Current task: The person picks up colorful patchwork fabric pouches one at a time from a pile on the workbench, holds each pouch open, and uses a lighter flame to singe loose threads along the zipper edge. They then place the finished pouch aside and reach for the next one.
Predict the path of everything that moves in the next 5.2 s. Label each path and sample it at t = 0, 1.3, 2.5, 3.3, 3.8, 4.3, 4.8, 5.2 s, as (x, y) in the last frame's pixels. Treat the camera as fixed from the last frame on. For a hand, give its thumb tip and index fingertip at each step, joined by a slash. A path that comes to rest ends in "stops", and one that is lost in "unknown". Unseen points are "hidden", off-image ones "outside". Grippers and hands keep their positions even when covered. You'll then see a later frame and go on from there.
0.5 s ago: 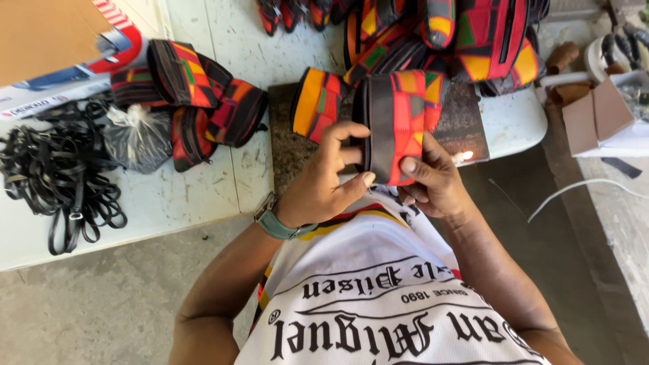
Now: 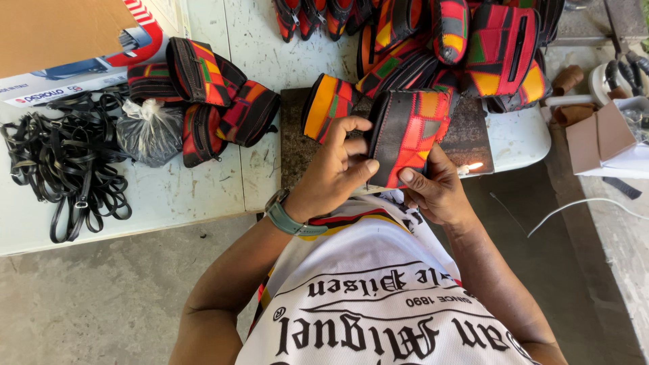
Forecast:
patchwork zipper pouch: (408, 137) (367, 102) (395, 104) (399, 137) (392, 143) (317, 87) (234, 26) (234, 26)
patchwork zipper pouch: (199, 72) (199, 72) (199, 72) (199, 72) (199, 72) (199, 72) (199, 72) (209, 48)
small black hand tool: hidden (415, 180) (428, 180) (428, 159) (429, 148) (419, 165) (415, 172) (431, 167)
left hand: (372, 165)/(366, 128) (337, 90)/(342, 65) (365, 147)/(371, 109) (362, 164)/(374, 144) (364, 169)/(370, 139) unknown
right hand: (406, 172)/(406, 140) (418, 155)/(393, 136) (429, 155)/(412, 131) (420, 146)/(410, 137) (415, 143)/(410, 136) (407, 162)/(402, 154) (397, 175)/(395, 165) (407, 166)/(408, 150)

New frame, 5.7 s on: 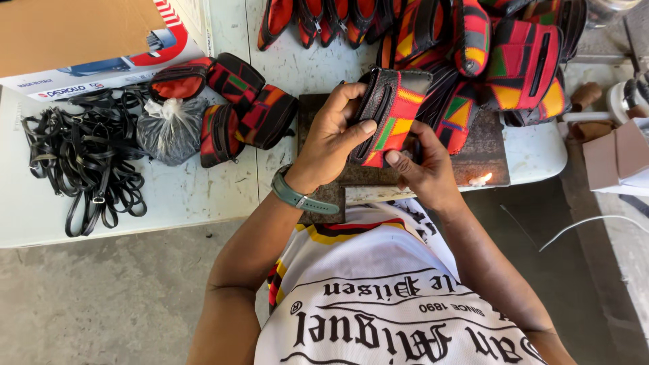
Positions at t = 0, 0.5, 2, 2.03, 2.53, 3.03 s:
patchwork zipper pouch: (390, 117) (388, 127) (399, 150) (398, 150) (392, 155) hidden
small black hand tool: (414, 149) (422, 156) (438, 121) (438, 121) (431, 134) (424, 161)
left hand: (373, 125)/(373, 91) (358, 105)/(380, 88) (376, 184)/(397, 171) (376, 184)/(396, 172) (370, 178)/(383, 167) outside
right hand: (388, 154)/(395, 125) (398, 159)/(402, 144) (425, 123)/(423, 108) (425, 124)/(422, 110) (421, 138)/(417, 125) (407, 163)/(404, 149)

